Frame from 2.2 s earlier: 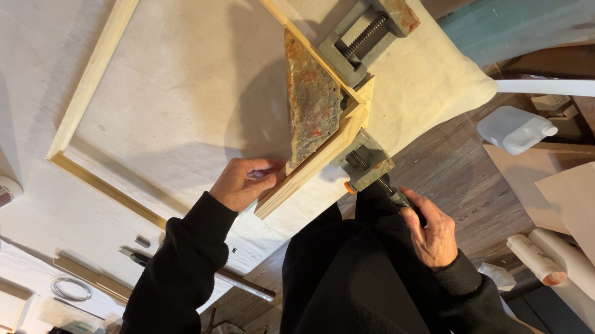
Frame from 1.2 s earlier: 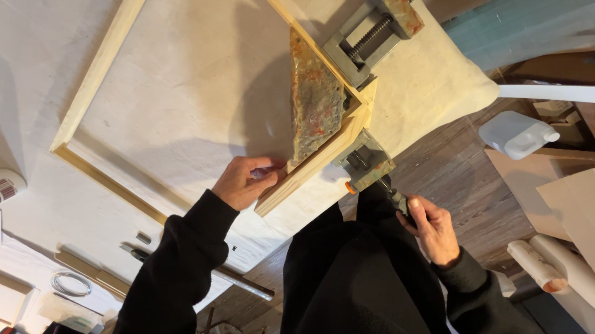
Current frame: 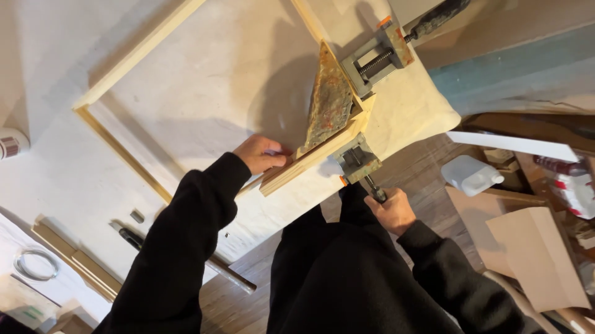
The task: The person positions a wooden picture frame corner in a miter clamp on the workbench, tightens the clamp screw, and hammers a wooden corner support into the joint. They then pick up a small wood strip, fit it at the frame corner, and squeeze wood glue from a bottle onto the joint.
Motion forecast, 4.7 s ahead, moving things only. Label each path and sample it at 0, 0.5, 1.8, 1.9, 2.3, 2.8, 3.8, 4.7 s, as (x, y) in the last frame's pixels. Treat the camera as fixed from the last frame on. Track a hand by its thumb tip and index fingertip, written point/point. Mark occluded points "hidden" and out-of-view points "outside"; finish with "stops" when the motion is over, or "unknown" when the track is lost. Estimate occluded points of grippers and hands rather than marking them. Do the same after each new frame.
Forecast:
light wooden picture frame: (218, 93) (255, 110) stops
gray metal miter clamp: (363, 113) (393, 100) (372, 90) (375, 86) (393, 67) (347, 146) stops
small metal staple: (227, 235) (227, 235) (227, 235) (227, 235) (227, 235) (244, 225) outside outside
short pine wood strip: (313, 157) (291, 197) stops
left hand: (284, 163)/(286, 154) (338, 160)/(333, 150) (409, 149)/(405, 155) (407, 164)/(409, 171) (414, 156)/(416, 168) (258, 211)/(249, 209) (294, 326)/(293, 326) outside
right hand: (369, 202)/(380, 209) (412, 109)/(431, 130) unknown

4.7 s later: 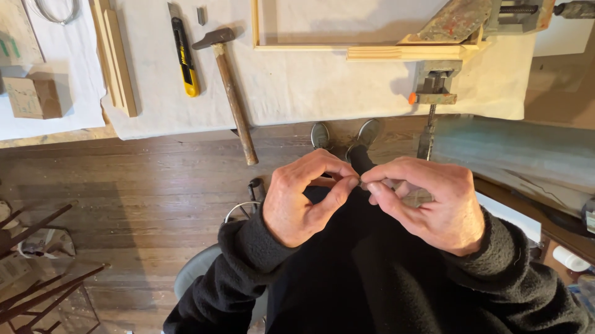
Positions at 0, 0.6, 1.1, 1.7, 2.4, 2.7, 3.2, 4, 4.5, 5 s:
wooden-handled hammer: (232, 91) (232, 91) (232, 91) (232, 91) (232, 91) (232, 91) (232, 91) (232, 91) (242, 86) (446, 23)
small metal staple: (360, 181) (355, 182) (357, 188) (363, 185) (369, 187) (368, 183) (329, 182) (206, 200) (181, 204) (338, 114)
left hand: (353, 180)/(353, 179) (358, 182)/(356, 183) (355, 186)/(354, 184) (360, 179)/(359, 181) (362, 180)/(363, 181) (361, 180)/(360, 178) (341, 174)/(345, 175) (270, 183)/(267, 179) (238, 194)/(238, 192) (360, 135)/(357, 133)
right hand: (373, 185)/(368, 180) (369, 171)/(366, 180) (379, 187)/(375, 183) (372, 174)/(371, 177) (384, 188)/(384, 182) (381, 181)/(375, 175) (368, 173)/(369, 186) (282, 177)/(276, 173) (248, 129)/(265, 123) (401, 118)/(414, 107)

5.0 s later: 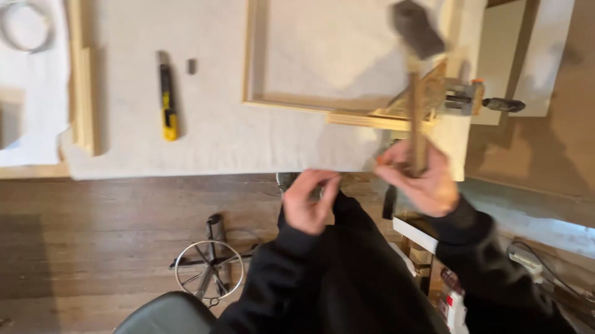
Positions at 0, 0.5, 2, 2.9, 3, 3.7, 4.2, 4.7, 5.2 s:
wooden-handled hammer: (416, 88) (487, 68) (445, 64) (449, 66) (449, 68) (522, 95) (475, 142) (465, 145) (462, 144)
small metal staple: (328, 171) (435, 122) (426, 106) (427, 102) (428, 103) hidden hidden hidden hidden
left hand: (340, 175)/(337, 173) (429, 126)/(432, 118) (420, 117)/(425, 104) (421, 108)/(426, 99) stops
right hand: (376, 161)/(387, 153) (440, 129)/(466, 124) (430, 109)/(449, 102) (428, 106)/(448, 98) (428, 106)/(449, 98) (482, 140)/(490, 119) (473, 186)/(478, 169) (469, 193)/(475, 168) (467, 192)/(472, 167)

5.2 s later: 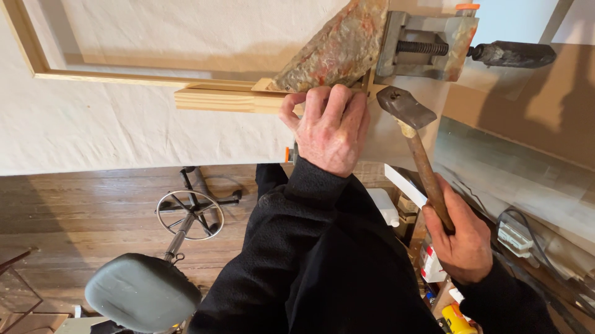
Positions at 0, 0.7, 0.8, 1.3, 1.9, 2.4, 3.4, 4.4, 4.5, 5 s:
wooden-handled hammer: (419, 154) (412, 152) (414, 153) (427, 153) (434, 153) (418, 173) (394, 165) (369, 151) (392, 169) (395, 165)
left hand: (363, 99)/(362, 92) (364, 99)/(364, 90) (363, 99)/(363, 90) (363, 99)/(364, 91) (348, 105)/(344, 35) (343, 94)/(350, 32) (344, 89)/(355, 13) (333, 92)/(344, 25) stops
right hand: (427, 212)/(440, 179) (425, 214)/(435, 179) (425, 214)/(437, 180) (428, 217)/(443, 188) (414, 227)/(416, 213) (400, 238)/(401, 224) (384, 227)/(392, 209) (374, 219)/(382, 204) (379, 230)/(385, 215) (376, 221)/(384, 210)

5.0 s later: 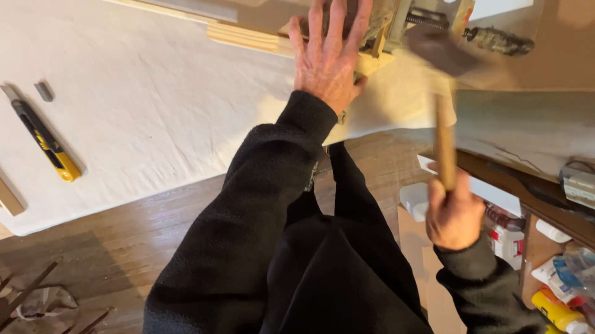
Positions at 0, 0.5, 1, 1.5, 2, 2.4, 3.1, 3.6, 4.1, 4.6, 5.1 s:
gray metal miter clamp: (404, 24) (404, 24) (404, 24) (404, 24) (404, 24) (407, 83) (404, 92) (391, 98) (396, 100) stops
wooden-handled hammer: (443, 111) (432, 106) (468, 109) (295, 162) (188, 155) stops
left hand: (359, 72)/outside (363, 72)/outside (364, 75)/outside (262, 201)/(229, 186) (262, 233)/(263, 224) (359, 184)/(343, 175) (376, 182)/(364, 193) (358, 195)/(347, 191) (348, 191)/(364, 202) (366, 193)/(348, 194) (348, 192)/(372, 181)
right hand: (434, 181)/(439, 168) (439, 180)/(444, 165) (451, 184)/(450, 173) (345, 215)/(348, 192) (288, 181)/(279, 155) (508, 94)/(521, 84) (503, 53)/(525, 46) (524, 35)/(519, 69) (532, 58)/(554, 34) (540, 31)/(532, 62) (537, 48)/(558, 54)

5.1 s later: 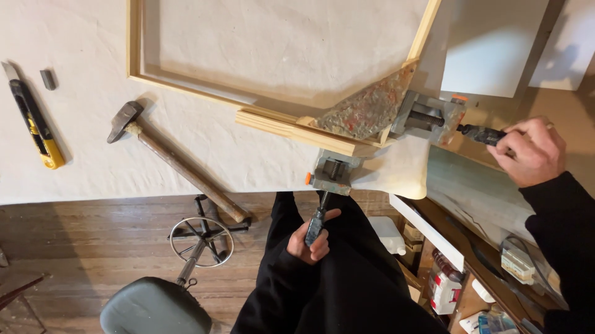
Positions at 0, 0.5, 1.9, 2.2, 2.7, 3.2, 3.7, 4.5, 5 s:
light wooden picture frame: (274, 45) (274, 45) (304, 20) (284, 7) (119, 164) outside hidden hidden hidden
short pine wood strip: (295, 133) (291, 138) (308, 150) stops
left hand: (313, 218)/(337, 213) (360, 158)/(323, 143) (275, 112)/(273, 110) (261, 122)/(251, 105) outside unknown
right hand: (499, 141)/(512, 152) (428, 135)/(433, 98) outside outside outside/(543, 5) outside unknown

